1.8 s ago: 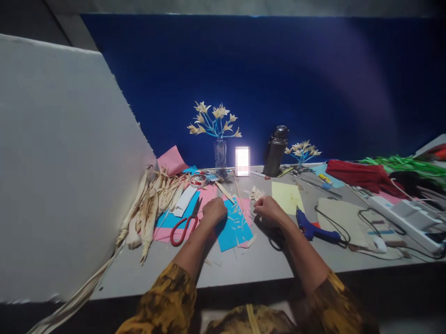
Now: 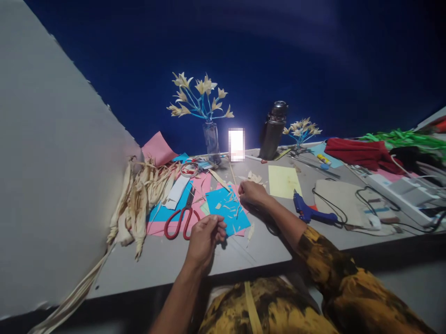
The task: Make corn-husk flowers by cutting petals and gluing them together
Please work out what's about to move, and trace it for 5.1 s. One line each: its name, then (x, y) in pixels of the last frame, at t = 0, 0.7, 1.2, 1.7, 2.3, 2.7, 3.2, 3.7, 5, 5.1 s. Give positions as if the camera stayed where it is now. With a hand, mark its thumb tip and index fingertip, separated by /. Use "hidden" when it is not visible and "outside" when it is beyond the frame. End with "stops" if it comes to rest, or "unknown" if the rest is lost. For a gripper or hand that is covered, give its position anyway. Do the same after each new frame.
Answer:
black-handled scissors: (266, 218) (266, 218) (266, 218) (264, 216) (292, 213) (258, 240) (256, 234) (256, 230) (266, 224) (251, 213)
thin craft wire: (222, 220) (208, 222) (234, 213) (227, 212) (223, 209) (237, 210) (245, 214) (245, 217) (165, 218) (170, 219)
left hand: (221, 216)/(222, 220) (205, 217)/(209, 219) (232, 211)/(235, 212) (229, 211)/(229, 213) (226, 204)/(222, 207) (235, 205)/(233, 210) (241, 209)/(234, 217) (243, 211)/(237, 219) (162, 217)/(157, 220) (163, 219)/(159, 221)
right hand: (243, 199)/(242, 194) (270, 209)/(270, 206) (256, 237)/(257, 241) (274, 227)/(275, 223) (289, 230)/(279, 225) (255, 244)/(255, 263) (250, 237)/(254, 253) (253, 232)/(252, 249) (272, 223)/(272, 222) (250, 219)/(250, 222)

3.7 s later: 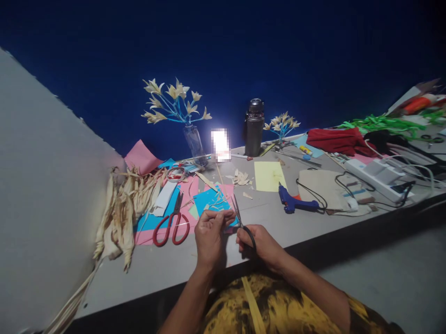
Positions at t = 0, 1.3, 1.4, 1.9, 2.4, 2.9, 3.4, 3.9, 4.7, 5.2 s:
black-handled scissors: (241, 226) (253, 219) (238, 210) (255, 221) stops
red-handled scissors: (174, 220) (174, 220) (174, 220) (187, 216) (187, 220) (232, 238) (238, 233) (233, 228) (234, 229) (234, 234)
thin craft wire: (226, 215) (150, 227) (155, 227) (165, 239) (139, 244) (180, 214) (200, 207) (206, 210) (203, 210) (210, 213)
left hand: (224, 210)/(220, 218) (146, 226)/(142, 230) (147, 227)/(144, 230) (158, 239)/(159, 243) (133, 241)/(134, 246) (176, 212)/(176, 217) (196, 206)/(194, 212) (204, 208)/(202, 213) (206, 206)/(204, 212) (207, 209)/(204, 215)
right hand: (235, 228)/(237, 245) (258, 218)/(257, 217) (235, 217)/(236, 219) (173, 237)/(183, 223) (197, 230)/(194, 221) (236, 236)/(224, 253) (229, 233)/(230, 243) (224, 222)/(227, 239) (225, 223)/(226, 238) (220, 224)/(229, 244)

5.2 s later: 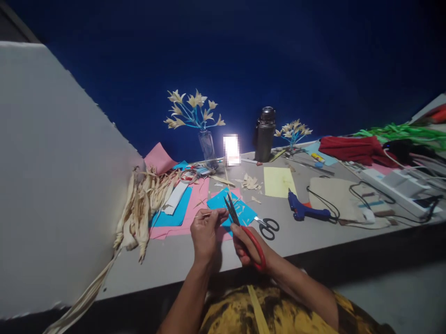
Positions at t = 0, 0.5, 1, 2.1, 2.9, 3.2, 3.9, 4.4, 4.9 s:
red-handled scissors: (242, 234) (238, 237) (270, 216) (319, 183) stops
thin craft wire: (220, 212) (217, 219) (208, 224) (236, 227) (238, 249) (234, 245) (233, 198) (227, 192) (226, 191)
left hand: (218, 209)/(215, 214) (215, 214)/(210, 220) (206, 223)/(205, 225) (238, 232)/(240, 241) (240, 254)/(238, 267) (236, 249)/(235, 261) (233, 206)/(234, 207) (226, 197)/(229, 201) (227, 194)/(228, 199)
right hand: (230, 224)/(237, 244) (226, 242)/(236, 248) (272, 218)/(277, 220) (235, 212)/(241, 220) (248, 199)/(252, 208) (256, 191)/(259, 198) (245, 173)/(244, 178) (242, 187)/(246, 195) (241, 187)/(245, 194)

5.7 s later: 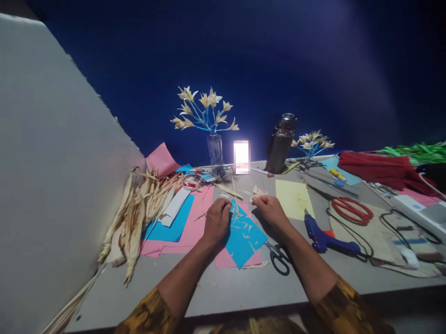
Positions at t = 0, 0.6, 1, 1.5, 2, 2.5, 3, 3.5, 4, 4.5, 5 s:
thin craft wire: (229, 205) (225, 201) (232, 206) (236, 206) (223, 200) (213, 194) (199, 191) (228, 207) (227, 202) (231, 206) (238, 205)
small corn-husk strip: hidden hidden hidden hidden hidden hidden (233, 228) (238, 212) (240, 202) stops
left hand: (229, 205)/(232, 209) (226, 202)/(225, 200) (234, 204)/(234, 209) (237, 203)/(236, 209) (224, 197)/(226, 202) (213, 194)/(212, 193) (197, 186)/(201, 191) (230, 208)/(227, 216) (229, 200)/(229, 207) (234, 203)/(233, 212) (239, 208)/(241, 209)
right hand: (253, 199)/(254, 208) (253, 209)/(257, 215) (254, 205)/(256, 210) (243, 218)/(244, 217) (246, 210)/(245, 212) (278, 191)/(275, 186) (235, 230)/(232, 227) (244, 212)/(240, 209) (242, 204)/(241, 203) (244, 200)/(243, 199) (243, 202)/(243, 204)

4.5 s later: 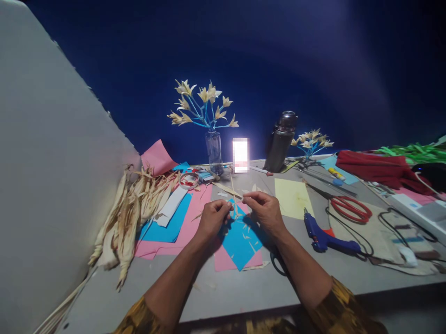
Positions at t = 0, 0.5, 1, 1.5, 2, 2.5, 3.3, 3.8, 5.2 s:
thin craft wire: (231, 205) (238, 204) (237, 206) (236, 209) (233, 208) (234, 209) (239, 213) (239, 213) (239, 217)
small corn-husk strip: (242, 199) (240, 202) (239, 204) (237, 208) (236, 210) (234, 218) (238, 223) stops
left hand: (233, 203)/(232, 212) (238, 208)/(241, 208) (240, 210)/(240, 214) (238, 210)/(238, 215) (232, 209)/(233, 215) (238, 210)/(236, 217) (244, 215)/(241, 220) (244, 218)/(239, 221) (244, 212)/(238, 216)
right hand: (244, 199)/(243, 198) (242, 201)/(242, 203) (240, 205)/(240, 207) (239, 207)/(239, 211) (240, 210)/(241, 216) (239, 207)/(240, 211) (239, 206)/(240, 209) (238, 208)/(240, 211) (243, 221)/(242, 228)

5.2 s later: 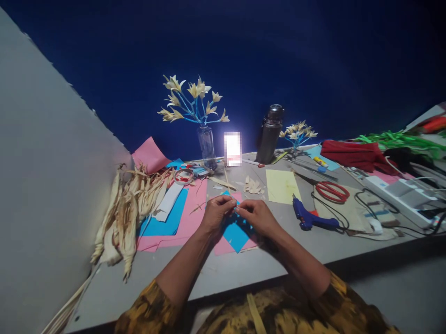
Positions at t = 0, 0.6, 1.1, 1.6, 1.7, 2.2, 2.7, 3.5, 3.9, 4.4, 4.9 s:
black-handled scissors: hidden (268, 233) (277, 243) (262, 237) (257, 238) (254, 235) (271, 235) stops
blue hot glue gun: (309, 218) (309, 218) (309, 218) (309, 218) (309, 218) (309, 218) (309, 218) (309, 218) (309, 218) (303, 213) (302, 212)
thin craft wire: (234, 206) (232, 201) (234, 203) (236, 202) (239, 205) (242, 209) (241, 210) (246, 215) (250, 213) (242, 207) (242, 207)
small corn-husk strip: (235, 209) (234, 205) (236, 206) (238, 206) (241, 208) (244, 211) (243, 215) (248, 218) (251, 215) (245, 211) (245, 212)
left hand: (238, 201)/(234, 205) (237, 200)/(232, 204) (238, 201)/(231, 206) (238, 201)/(233, 204) (239, 202)/(235, 206) (246, 208)/(243, 211) (244, 208)/(240, 208) (249, 215)/(244, 216) (252, 215)/(246, 221) (243, 206)/(238, 209) (244, 206)/(239, 211)
right hand: (238, 209)/(237, 215) (272, 238)/(272, 236) (291, 252)/(291, 251) (272, 246)/(260, 259) (263, 239)/(254, 256) (256, 234)/(256, 253) (273, 243)/(278, 243) (247, 214)/(244, 212) (250, 207)/(250, 213) (312, 227)/(300, 213) (316, 221)/(306, 210)

